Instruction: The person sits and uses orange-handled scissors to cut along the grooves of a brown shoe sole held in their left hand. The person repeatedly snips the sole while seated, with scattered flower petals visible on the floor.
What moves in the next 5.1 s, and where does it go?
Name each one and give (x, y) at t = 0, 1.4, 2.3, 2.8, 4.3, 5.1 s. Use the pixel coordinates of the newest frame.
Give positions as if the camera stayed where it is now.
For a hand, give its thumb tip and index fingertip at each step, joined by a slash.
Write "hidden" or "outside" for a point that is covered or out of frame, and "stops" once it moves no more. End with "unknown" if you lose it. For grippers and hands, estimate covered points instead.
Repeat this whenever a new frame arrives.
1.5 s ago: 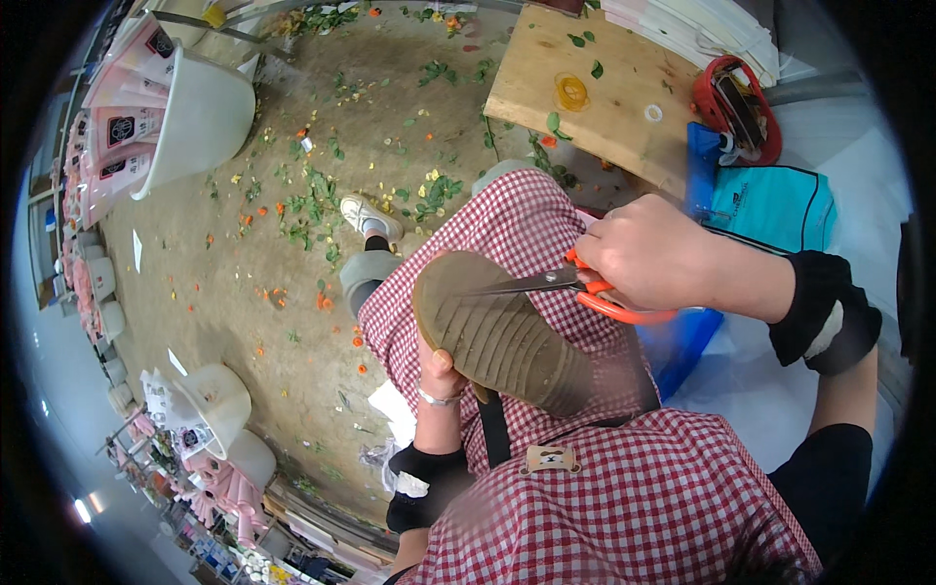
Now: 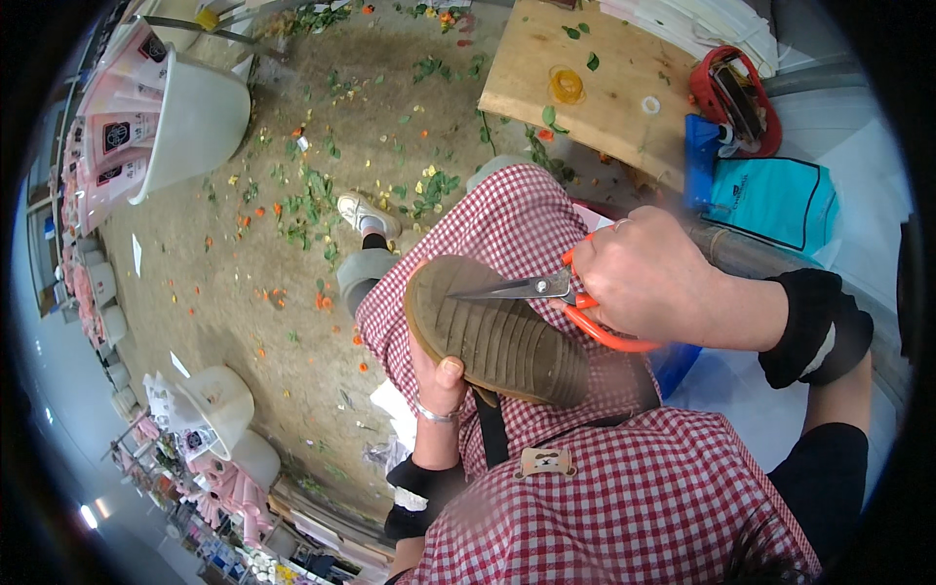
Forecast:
orange-handled scissors: (562, 285) (558, 283) (541, 280) (545, 280) (556, 287) (568, 278)
left hand: (450, 361)/(426, 286) (445, 358)/(433, 292) (427, 348)/(432, 296) (432, 352)/(434, 296) (440, 356)/(434, 292) (446, 357)/(435, 288)
right hand: (597, 288)/(616, 278) (598, 288)/(618, 282) (566, 288)/(588, 278) (569, 296)/(596, 272) (559, 312)/(616, 287) (597, 289)/(627, 259)

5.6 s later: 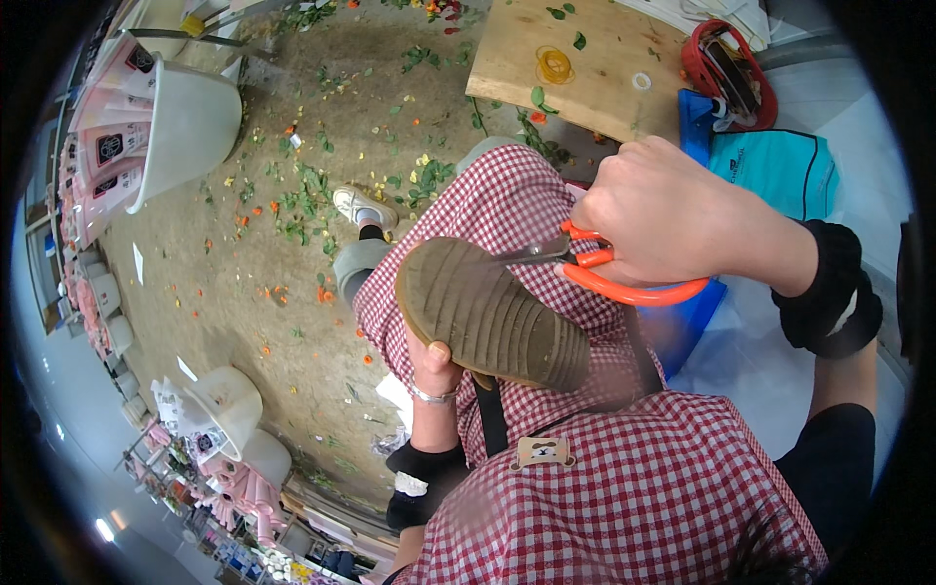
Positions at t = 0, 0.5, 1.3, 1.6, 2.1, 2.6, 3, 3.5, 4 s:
orange-handled scissors: (563, 252) (557, 272) (587, 211) (566, 234) (556, 263) (559, 212) (565, 242) (564, 209) (574, 238)
shoe with brown grooved sole: (486, 316) (486, 316) (489, 311) (486, 313) (485, 314) (485, 314) (482, 319) (464, 318) (458, 312)
left hand: (437, 345)/(427, 276) (437, 348)/(427, 274) (445, 338)/(429, 268) (427, 333)/(431, 276) (426, 337)/(432, 277) (424, 333)/(432, 275) (418, 335)/(414, 283) (386, 321)/(402, 279) (381, 312)/(393, 270)
right hand: (599, 260)/(626, 229) (597, 277)/(617, 255) (606, 206)/(623, 199) (591, 235)/(611, 227) (585, 262)/(611, 248) (576, 228)/(603, 224) (584, 249)/(585, 222) (589, 241)/(601, 194) (581, 265)/(574, 224)

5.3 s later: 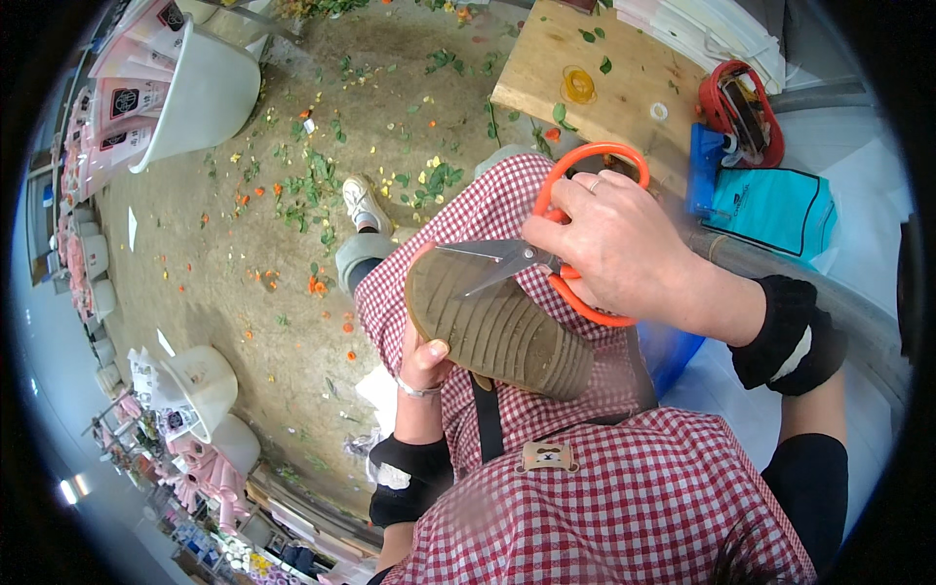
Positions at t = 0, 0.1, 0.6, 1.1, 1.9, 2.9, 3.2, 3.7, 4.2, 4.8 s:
orange-handled scissors: (544, 256) (542, 259) (546, 276) (554, 290) (568, 267) (531, 274) (538, 267) (533, 270) (537, 267) (567, 320)
shoe with brown grooved sole: (493, 323) (490, 323) (488, 319) (489, 320) (498, 320) (502, 319) (509, 313) (505, 316) (508, 311) (499, 313)
left hand: (438, 344)/(433, 264) (438, 343)/(433, 267) (438, 340)/(435, 272) (437, 341)/(430, 270) (451, 347)/(434, 261) (366, 265)/(354, 236) (356, 263)/(352, 248) (363, 314)/(358, 317) (352, 286)/(359, 274) (420, 253)/(449, 238)
right hand: (558, 247)/(555, 235) (558, 254)/(555, 238) (555, 288)/(556, 264) (563, 305)/(569, 282) (589, 264)/(583, 254) (516, 295)/(500, 270) (525, 291)/(509, 271) (519, 296)/(503, 270) (522, 290)/(513, 269) (578, 293)/(571, 340)

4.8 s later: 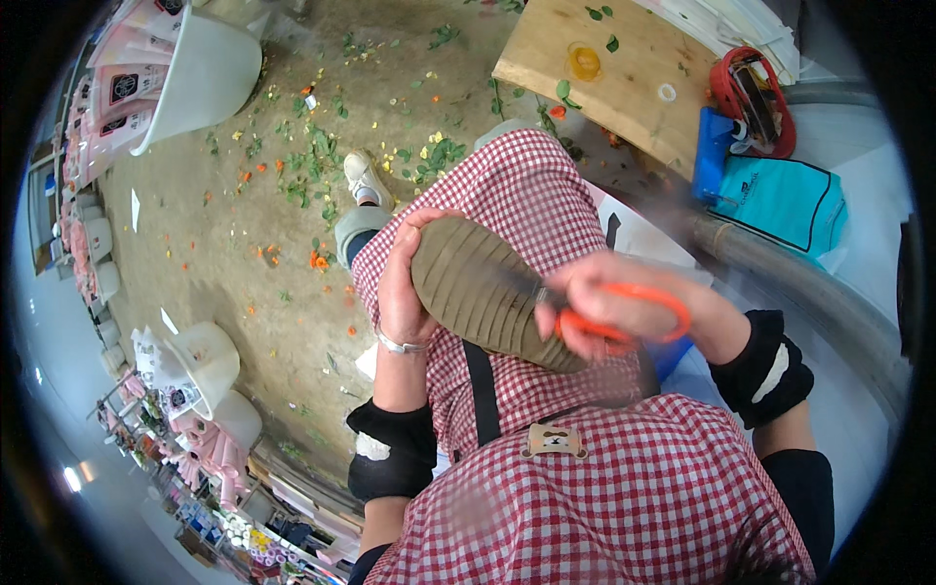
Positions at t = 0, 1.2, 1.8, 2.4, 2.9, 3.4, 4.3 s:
orange-handled scissors: (557, 303) (558, 326) (560, 319) (565, 321) (563, 323) (562, 323) (604, 298)
right hand: (569, 275)/(562, 323) (562, 283)/(556, 367) (563, 281)/(553, 365) (568, 277)/(550, 363) (568, 279)/(548, 365) (565, 290)/(557, 369) (629, 238)/(584, 348)

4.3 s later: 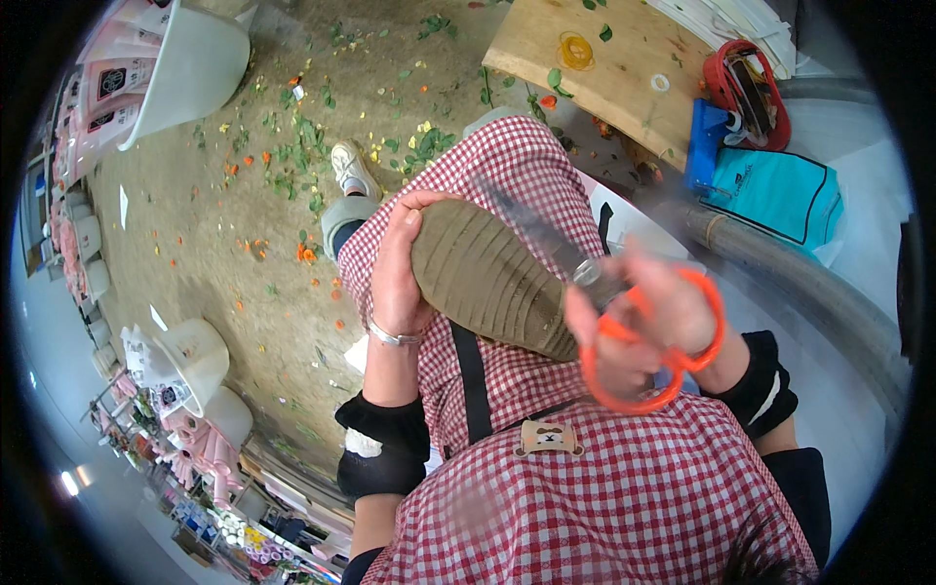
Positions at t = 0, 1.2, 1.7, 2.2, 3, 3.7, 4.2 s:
orange-handled scissors: (600, 287) (619, 221) (562, 300) (567, 308) (565, 307) (562, 305) (571, 312)
right hand: (626, 225)/(579, 339) (651, 175)/(591, 282) (570, 252)/(553, 346) (572, 271)/(559, 351) (573, 262)/(550, 349) (572, 265)/(556, 348) (579, 267)/(558, 350)

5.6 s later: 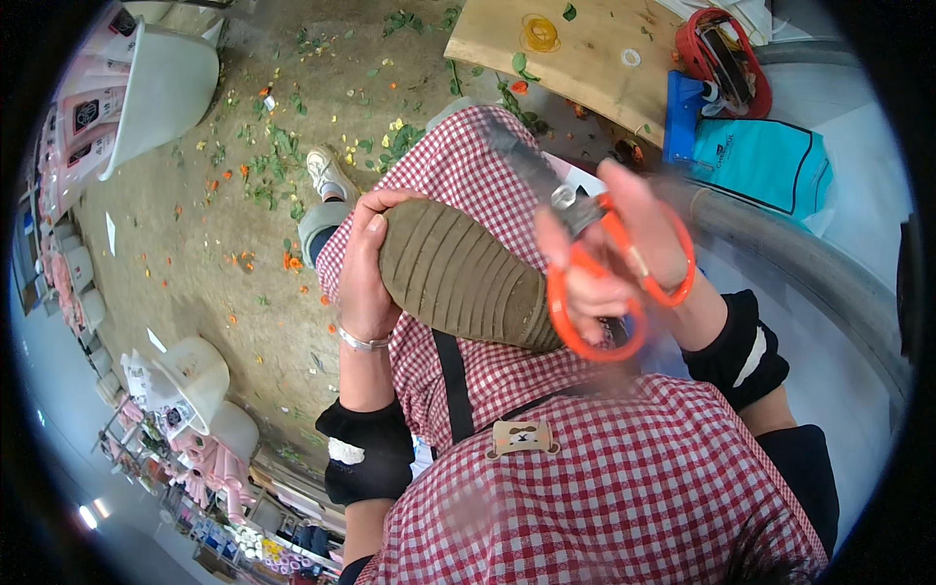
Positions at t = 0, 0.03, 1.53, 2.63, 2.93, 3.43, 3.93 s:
orange-handled scissors: (579, 215) (565, 232) (552, 265) (534, 293) (574, 222) (523, 298) (509, 293)
right hand: (610, 165)/(561, 276) (593, 185)/(551, 294) (570, 225)/(540, 321) (544, 252)/(529, 337) (603, 170)/(556, 270) (529, 254)/(520, 339) (516, 244)/(510, 333)

